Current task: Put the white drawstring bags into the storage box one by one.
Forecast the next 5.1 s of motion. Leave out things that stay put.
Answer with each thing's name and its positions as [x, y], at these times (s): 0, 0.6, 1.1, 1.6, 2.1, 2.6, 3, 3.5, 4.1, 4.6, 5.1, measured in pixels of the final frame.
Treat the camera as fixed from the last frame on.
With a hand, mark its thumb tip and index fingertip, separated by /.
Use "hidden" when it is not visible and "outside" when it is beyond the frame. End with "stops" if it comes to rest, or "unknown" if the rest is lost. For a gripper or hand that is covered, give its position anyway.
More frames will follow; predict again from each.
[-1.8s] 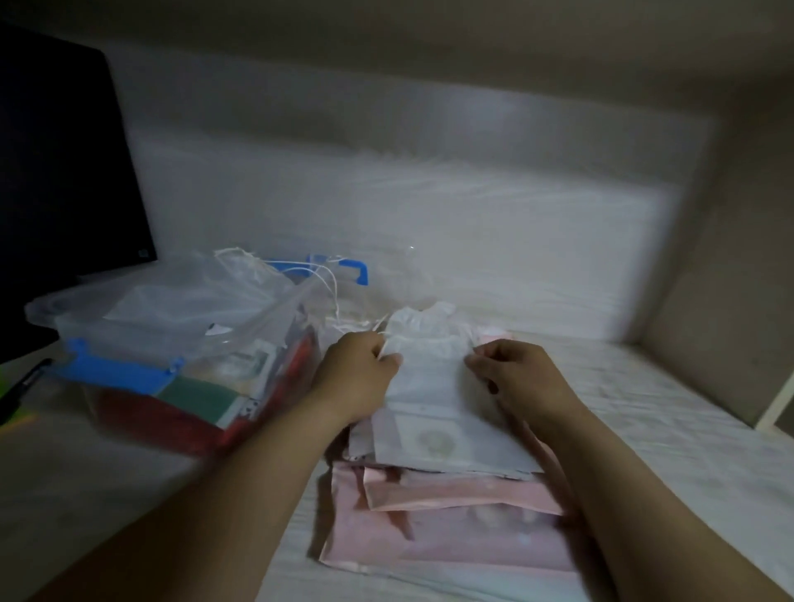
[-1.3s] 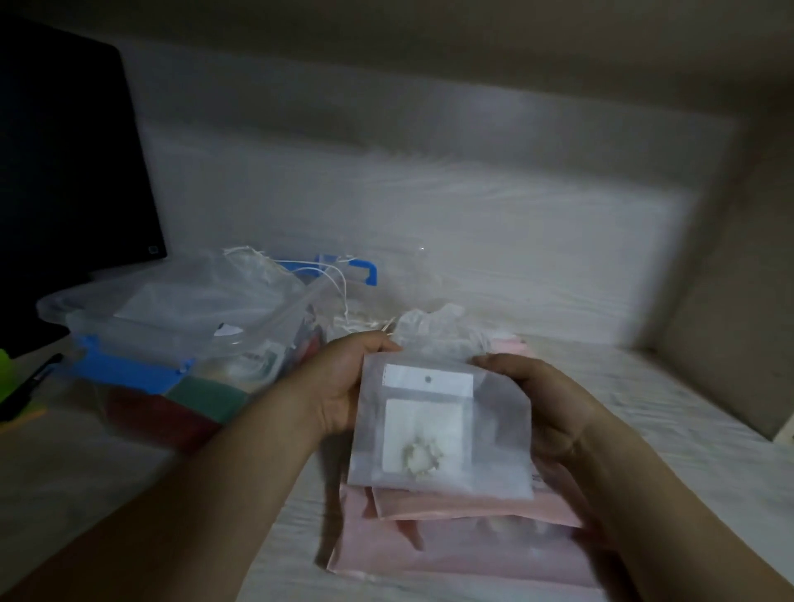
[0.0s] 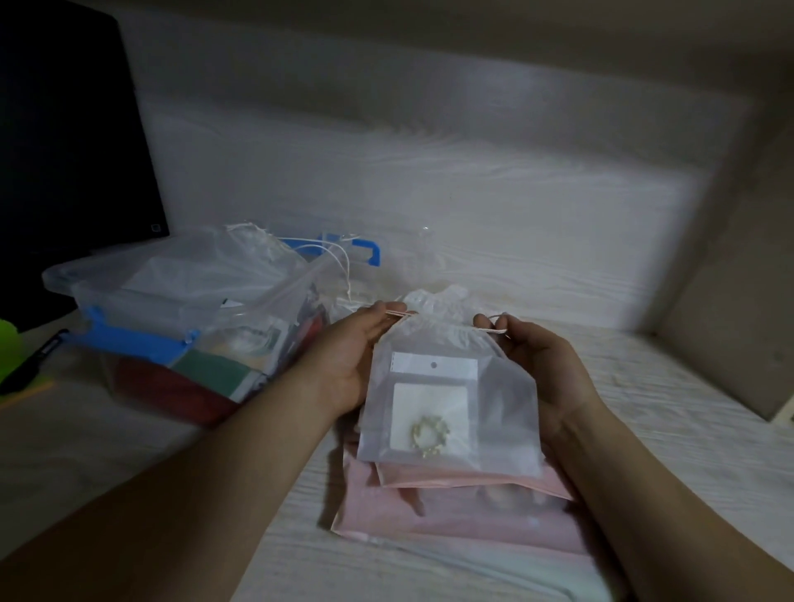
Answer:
white drawstring bag with bracelet card: [449, 400] [446, 439] [464, 444] [458, 445] [465, 453] [458, 454] [457, 441] [451, 443] [457, 445] stops
left hand: [392, 305]/[411, 308] [396, 306]/[387, 320] [465, 341]/[455, 371] [442, 317]/[430, 346] [411, 280]/[430, 306] [457, 301]/[461, 299] [444, 342]/[430, 354] [443, 360]/[439, 363] [444, 367]/[440, 369] [449, 365]/[440, 370] [442, 361]/[432, 363]
right hand: [494, 324]/[495, 326] [496, 332]/[504, 339] [470, 312]/[458, 321] [439, 360]/[437, 361] [443, 364]/[437, 372] [437, 360]/[432, 374] [452, 349]/[448, 357] [449, 354]/[448, 357] [452, 350]/[451, 356] [451, 352]/[450, 355] [441, 352]/[439, 357]

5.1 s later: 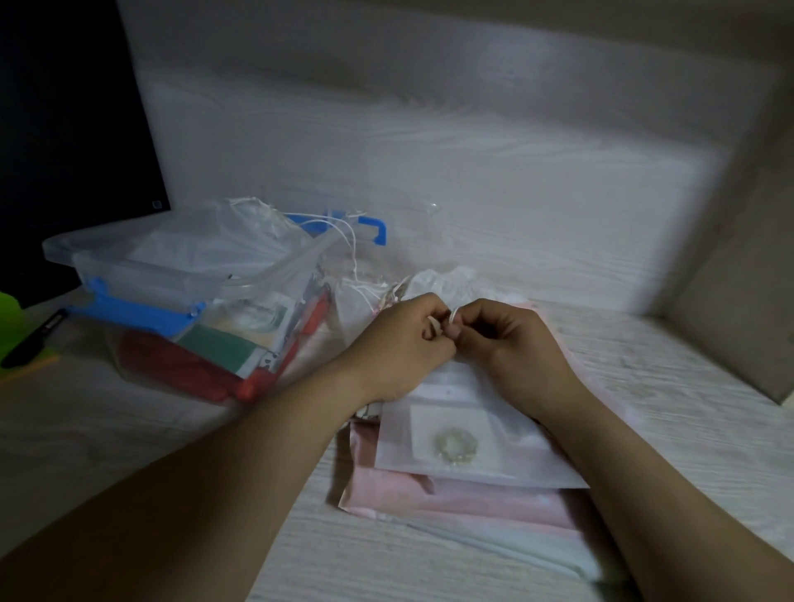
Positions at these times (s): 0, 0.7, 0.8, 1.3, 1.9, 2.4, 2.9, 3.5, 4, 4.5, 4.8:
white drawstring bag with bracelet card: [469, 425] [484, 436] [485, 442] [484, 416] [478, 405] [468, 368] [447, 279] [236, 240] [246, 247] stops
left hand: [451, 339]/[440, 341] [455, 338]/[444, 345] [455, 335]/[445, 342] [440, 326]/[432, 342] [428, 308]/[419, 330] [462, 309]/[434, 333] [371, 215]/[374, 201] [224, 235]/[238, 231] [232, 203]/[250, 226] [399, 272]/[407, 284] [384, 316]/[375, 326]
right hand: [450, 329]/[448, 335] [462, 323]/[457, 325] [463, 322]/[459, 323] [477, 312]/[475, 318] [466, 333]/[453, 349] [496, 316]/[494, 344] [479, 243]/[476, 252] [249, 230]/[251, 205] [290, 191]/[281, 187] [502, 274]/[485, 284] [517, 342]/[512, 359]

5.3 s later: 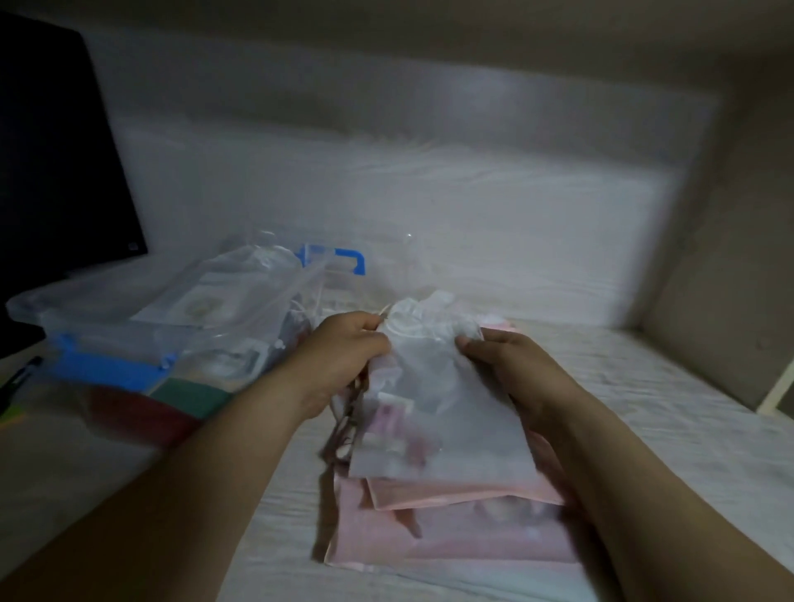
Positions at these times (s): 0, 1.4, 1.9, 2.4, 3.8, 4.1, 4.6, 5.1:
white drawstring bag with pink item: [437, 403] [432, 416] [430, 442] [437, 446] [433, 465] [434, 452] stops
left hand: [386, 350]/[400, 342] [346, 310]/[353, 332] [409, 317]/[392, 343] [428, 337]/[424, 368] [439, 304]/[436, 308] [426, 342]/[417, 358] [423, 361]/[419, 375] [422, 373]/[424, 375]
right hand: [458, 345]/[443, 353] [495, 325]/[504, 342] [488, 316]/[495, 336] [437, 329]/[438, 327] [420, 371]/[415, 384] [434, 366]/[432, 368] stops

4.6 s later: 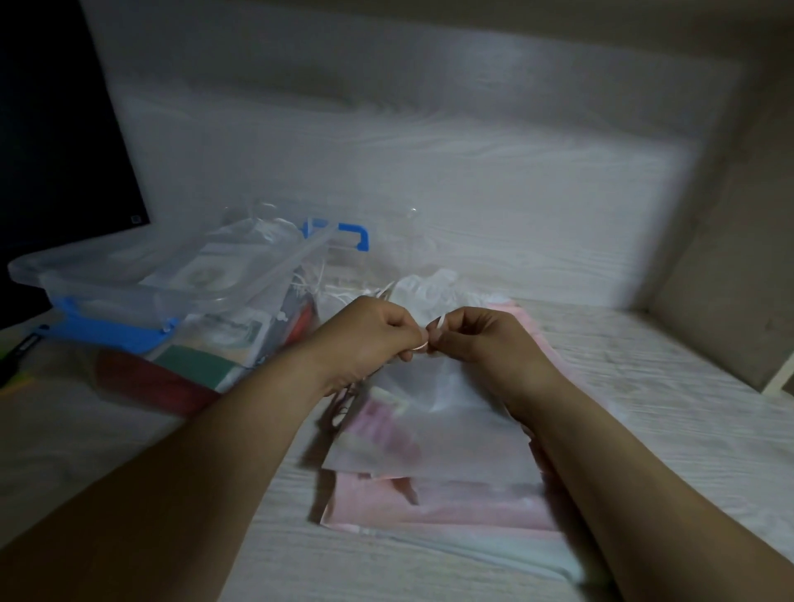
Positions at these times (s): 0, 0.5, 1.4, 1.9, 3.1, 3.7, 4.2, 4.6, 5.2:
white drawstring bag with pink item: [434, 422] [437, 421] [440, 416] [438, 419] [437, 394] [440, 375] [347, 231] [182, 246] [197, 257]
left hand: [426, 334]/[421, 349] [424, 346]/[426, 349] [429, 347]/[427, 347] [431, 344]/[413, 351] [408, 313]/[401, 329] [424, 315]/[415, 342] [305, 142]/[293, 163] [146, 229]/[158, 236] [249, 222]/[236, 252]
right hand: [433, 341]/[431, 341] [434, 342]/[431, 338] [434, 328]/[433, 332] [430, 327]/[429, 334] [451, 316]/[453, 326] [464, 325]/[452, 342] [429, 219]/[427, 210] [250, 220]/[268, 241] [318, 219]/[312, 250]

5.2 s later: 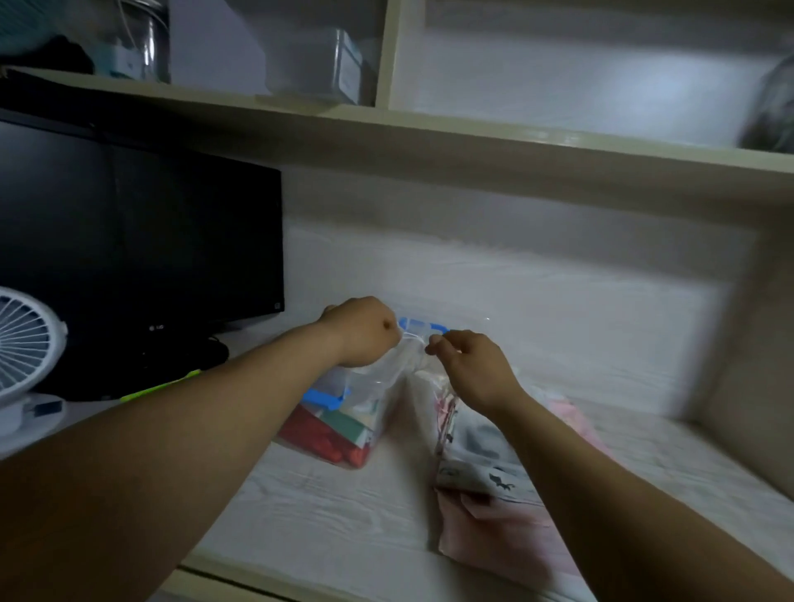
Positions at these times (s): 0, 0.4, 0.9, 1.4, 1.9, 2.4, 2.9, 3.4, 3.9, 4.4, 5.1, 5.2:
white drawstring bag with black cable: [481, 437] [481, 437] [507, 426] [510, 423] [519, 431] [508, 468] [507, 471] [512, 476] [519, 486] [513, 489] stops
left hand: [393, 331]/[382, 349] [475, 356]/[473, 345] [471, 413]/[459, 407] [482, 415]/[465, 405] [489, 406]/[500, 408] [484, 421]/[500, 406] [489, 392]/[495, 400] [460, 379]/[460, 393] [534, 423]/[521, 441] [499, 393]/[500, 413] [490, 367]/[505, 380] [502, 370]/[516, 383]
right hand: [438, 333]/[428, 351] [537, 365]/[526, 374] [556, 433]/[558, 441] [534, 410]/[529, 418] [544, 396]/[523, 402] [528, 408]/[507, 407] [541, 398]/[517, 401] [567, 401]/[587, 427] [539, 382]/[512, 396] [500, 432]/[499, 437] [501, 435]/[500, 446] [497, 435]/[497, 447]

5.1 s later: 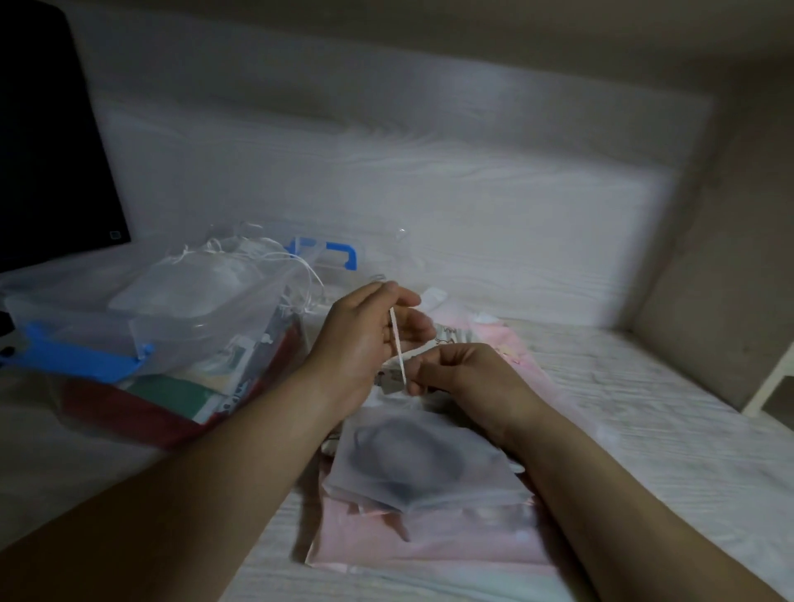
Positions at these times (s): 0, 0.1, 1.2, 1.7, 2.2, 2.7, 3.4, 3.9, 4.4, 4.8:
white drawstring bag with black cable: [419, 454] [418, 456] [424, 459] [416, 457] [415, 459] [416, 471] [416, 472] [422, 431] [449, 386] [282, 216]
left hand: [396, 288]/[417, 303] [412, 291]/[432, 306] [415, 356]/[405, 374] [421, 369]/[420, 370] [428, 368]/[421, 375] [423, 367]/[410, 372] [417, 355]/[405, 369] [403, 339]/[393, 357] [404, 355]/[401, 322] [150, 166]/[189, 177]
right hand: [414, 374]/[412, 389] [408, 375]/[408, 391] [421, 351]/[431, 371] [426, 361]/[427, 365] [428, 351]/[428, 364] [423, 352]/[429, 366] [429, 346]/[436, 359] [441, 334]/[437, 355] [470, 324]/[473, 338] [336, 196]/[339, 179]

